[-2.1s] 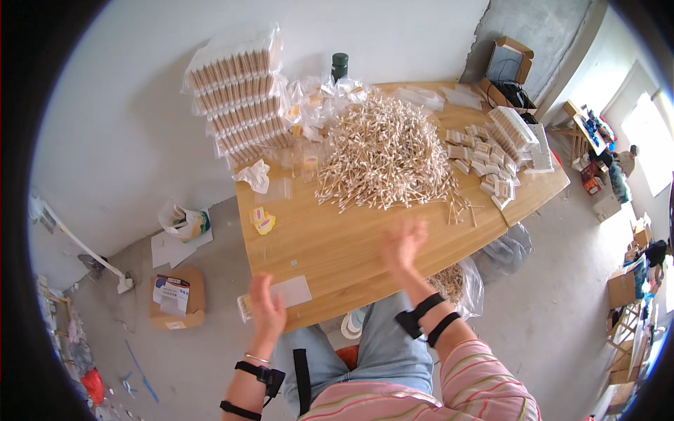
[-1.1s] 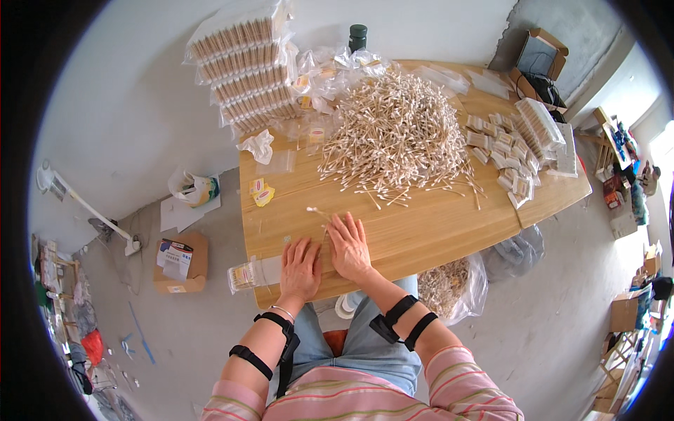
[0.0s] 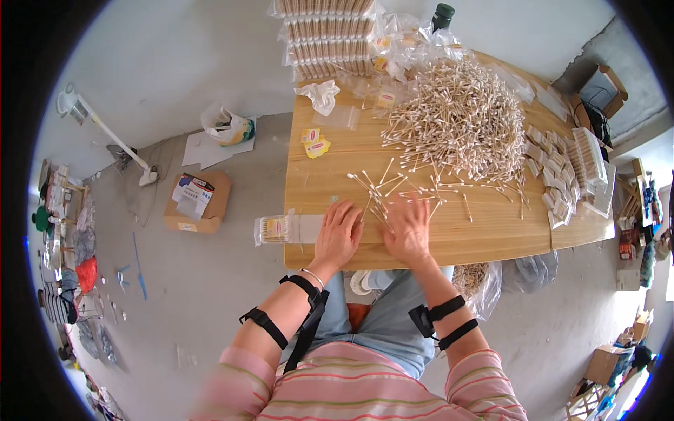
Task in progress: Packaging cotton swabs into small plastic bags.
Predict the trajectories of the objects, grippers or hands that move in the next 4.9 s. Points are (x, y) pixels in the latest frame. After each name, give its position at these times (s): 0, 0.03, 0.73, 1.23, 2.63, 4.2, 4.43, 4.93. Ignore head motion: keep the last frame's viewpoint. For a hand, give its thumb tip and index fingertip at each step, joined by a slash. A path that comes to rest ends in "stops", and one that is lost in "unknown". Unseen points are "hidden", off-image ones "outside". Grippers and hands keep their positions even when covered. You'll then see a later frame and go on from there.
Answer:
small bunch of wooden cotton swabs: (388, 200) (385, 201) (392, 207) (382, 209) (372, 219) (376, 219) (378, 220) (374, 216)
left hand: (360, 225)/(360, 208) (360, 225)/(359, 208) (362, 215)/(363, 209) (367, 230)/(367, 225) (369, 228)/(368, 214) (377, 231)/(372, 204) (377, 236)/(373, 208) (391, 227)/(379, 185)
right hand: (393, 221)/(394, 203) (382, 228)/(381, 209) (408, 212)/(412, 199) (392, 209)/(393, 203) (406, 212)/(409, 208) (404, 218)/(408, 203) (395, 211)/(398, 193) (410, 224)/(409, 208)

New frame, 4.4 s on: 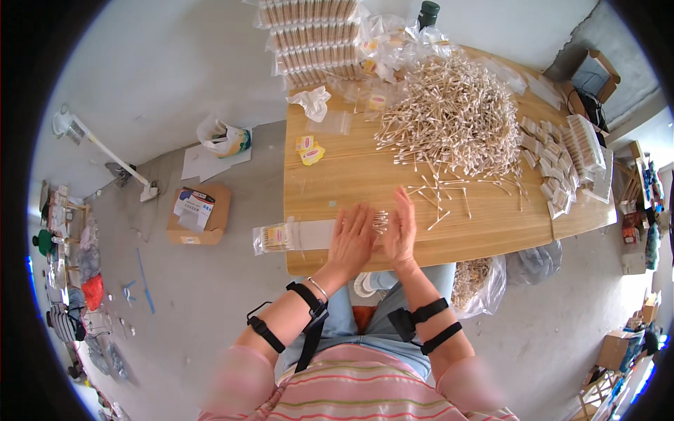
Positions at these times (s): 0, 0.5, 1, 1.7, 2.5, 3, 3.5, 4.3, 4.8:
small bunch of wooden cotton swabs: (375, 222) (370, 218) (365, 223) (365, 216) (364, 219) (362, 217) (372, 221) stops
left hand: (375, 238)/(369, 210) (389, 228)/(373, 187) (360, 240)/(340, 203) (341, 224)/(341, 202) (341, 212)/(339, 210) (351, 195)/(350, 199) (373, 236)/(371, 214) (373, 232)/(360, 204) (369, 229)/(360, 207)
right hand: (391, 212)/(393, 194) (407, 223)/(405, 208) (397, 240)/(406, 217) (372, 231)/(376, 206) (380, 236)/(381, 228) (380, 235)/(377, 228) (417, 200)/(416, 189) (412, 209)/(411, 198) (417, 204)/(416, 199)

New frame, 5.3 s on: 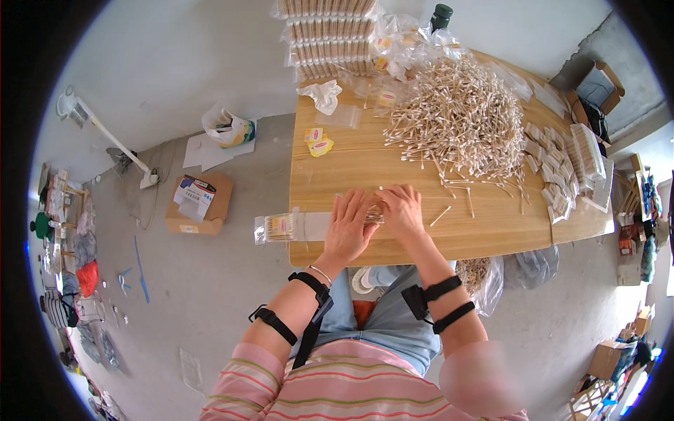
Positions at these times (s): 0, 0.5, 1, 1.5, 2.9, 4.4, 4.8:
left hand: (374, 221)/(367, 196) (373, 220)/(371, 202) (374, 224)/(376, 209) (376, 226)/(369, 202) (342, 215)/(335, 192) (351, 221)/(348, 202) (337, 223)/(335, 198)
right hand: (381, 204)/(379, 194) (416, 214)/(416, 210) (398, 203)/(396, 197) (396, 197)/(388, 184) (358, 237)/(369, 202) (364, 231)/(370, 199) (386, 189)/(389, 184)

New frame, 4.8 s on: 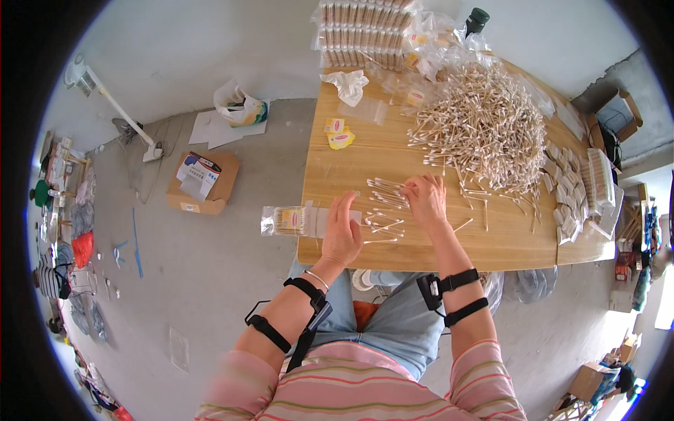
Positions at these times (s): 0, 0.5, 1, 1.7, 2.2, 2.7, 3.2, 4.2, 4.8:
left hand: (352, 220)/(352, 193) (363, 219)/(364, 202) (366, 220)/(368, 214) (362, 218)/(367, 214) (356, 218)/(366, 213) (359, 216)/(364, 211) (368, 226)/(366, 216) (370, 238)/(368, 226) (368, 231)/(367, 218)
right hand: (404, 190)/(408, 185) (407, 195)/(411, 189) (393, 206)/(394, 202) (398, 207)/(398, 203) (377, 224)/(380, 220) (395, 211)/(397, 210) (459, 244)/(461, 243) (404, 217)/(406, 213) (472, 253)/(470, 248)

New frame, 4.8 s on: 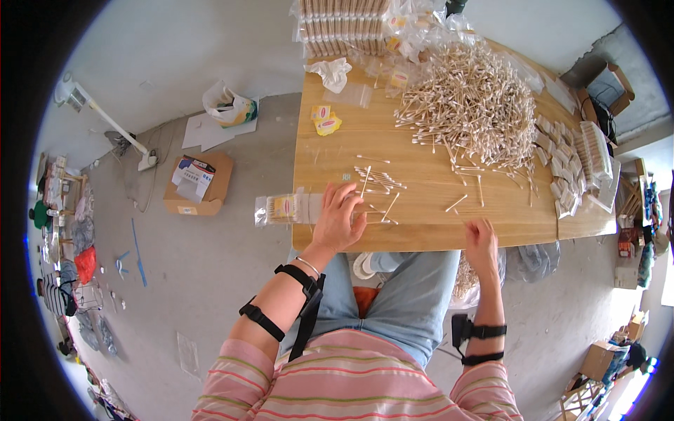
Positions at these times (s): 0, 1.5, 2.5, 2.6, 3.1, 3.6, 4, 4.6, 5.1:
left hand: (362, 215)/(360, 202) (361, 209)/(358, 193) (358, 208)/(356, 189) (359, 209)/(359, 193) (366, 213)/(362, 193) (376, 224)/(370, 202) (374, 218)/(365, 193) (372, 216)/(356, 181) (368, 212)/(348, 175)
right hand: (469, 231)/(468, 226) (380, 195)/(382, 193) (381, 209)/(382, 206) (385, 208)/(385, 206) (398, 190)/(399, 187) (479, 252)/(483, 244) (402, 190)/(407, 180) (386, 177)/(385, 170) (383, 172)/(377, 163)

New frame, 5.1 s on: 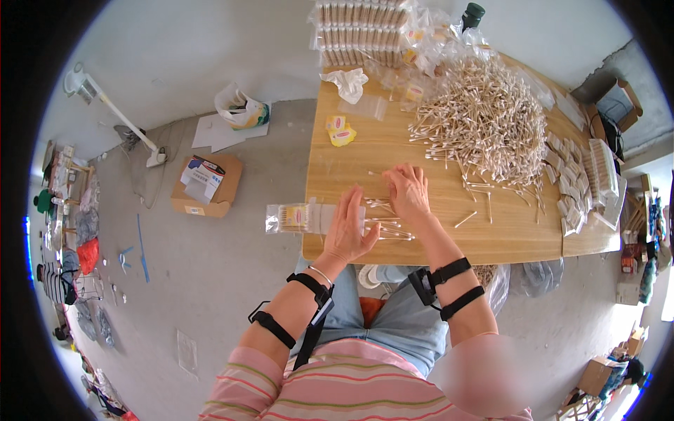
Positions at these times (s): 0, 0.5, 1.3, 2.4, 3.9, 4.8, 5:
left hand: (378, 225)/(360, 187) (364, 217)/(355, 188) (352, 211)/(347, 187) stops
right hand: (394, 185)/(388, 175) (379, 221)/(386, 193) (395, 223)/(396, 208) (393, 222)/(428, 192) (382, 216)/(381, 211) (476, 258)/(481, 241) (392, 231)/(402, 200)

